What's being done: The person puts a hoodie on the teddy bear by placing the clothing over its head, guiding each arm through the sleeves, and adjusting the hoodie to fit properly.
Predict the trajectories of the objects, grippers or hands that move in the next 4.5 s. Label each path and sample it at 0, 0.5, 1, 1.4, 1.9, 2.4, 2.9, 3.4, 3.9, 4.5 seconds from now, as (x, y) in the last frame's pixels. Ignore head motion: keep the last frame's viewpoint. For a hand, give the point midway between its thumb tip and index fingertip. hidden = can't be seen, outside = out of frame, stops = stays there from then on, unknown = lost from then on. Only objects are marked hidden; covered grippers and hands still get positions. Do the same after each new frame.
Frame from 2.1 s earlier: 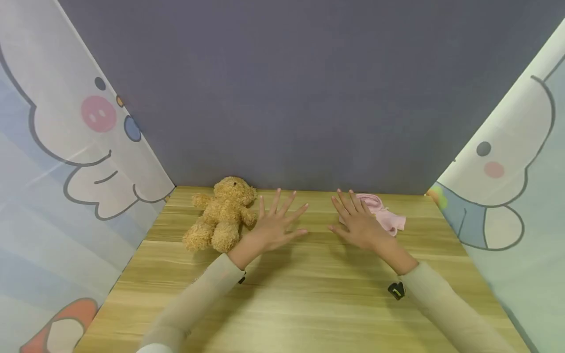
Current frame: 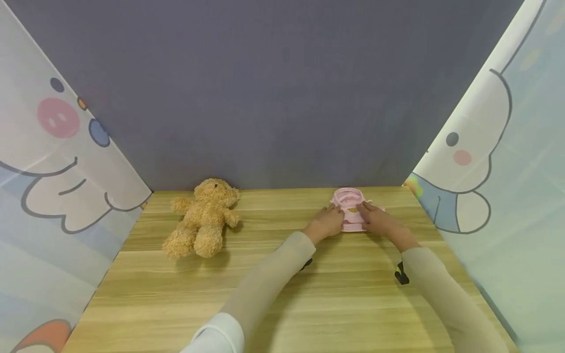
small pink hoodie: (351, 210) (353, 209) (353, 207) (354, 206) (351, 207) (351, 212) (348, 210) (347, 208) (335, 207) (307, 199)
left hand: (346, 220) (341, 223) (339, 223) (338, 222) (334, 220) (340, 217) (334, 212) (328, 206) (315, 195) (288, 184)
right hand: (363, 216) (364, 215) (366, 215) (367, 213) (372, 210) (366, 218) (364, 215) (363, 209) (353, 203) (322, 195)

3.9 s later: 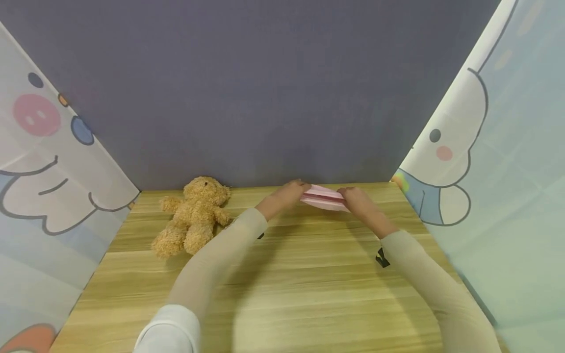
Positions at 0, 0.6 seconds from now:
small pink hoodie: (324, 198) (296, 191)
left hand: (306, 192) (279, 181)
right hand: (343, 199) (312, 192)

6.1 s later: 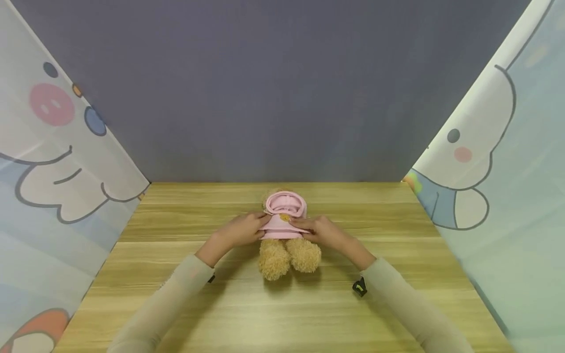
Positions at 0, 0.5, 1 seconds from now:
brown teddy bear: (287, 242) (282, 234) (280, 231)
small pink hoodie: (284, 216) (280, 209) (278, 205)
right hand: (294, 231) (290, 224) (288, 221)

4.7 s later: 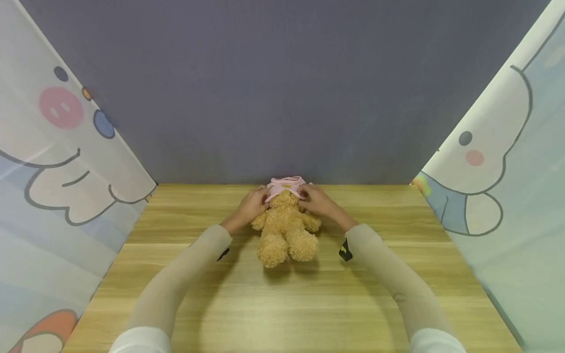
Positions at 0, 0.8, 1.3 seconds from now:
right hand: (298, 200) (284, 200) unknown

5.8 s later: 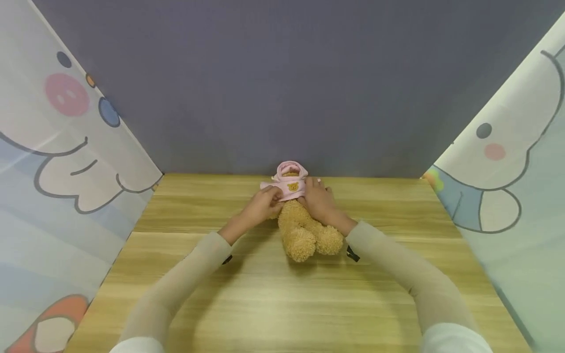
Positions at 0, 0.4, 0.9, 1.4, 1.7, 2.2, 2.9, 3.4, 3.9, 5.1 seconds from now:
left hand: (282, 201) (283, 208) (277, 217) (281, 214) (273, 200) (283, 205) (291, 212) (283, 208) (286, 204) (284, 208)
right hand: (301, 189) (306, 193) (308, 206) unknown

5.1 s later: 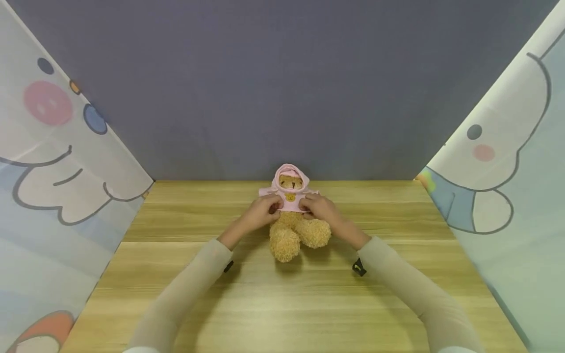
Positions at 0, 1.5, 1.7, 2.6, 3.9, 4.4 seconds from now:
left hand: (277, 213) (276, 211) (277, 210) (273, 214) (283, 203) (283, 191)
right hand: (306, 211) (306, 207) (305, 208) (297, 203) (280, 203) (305, 191)

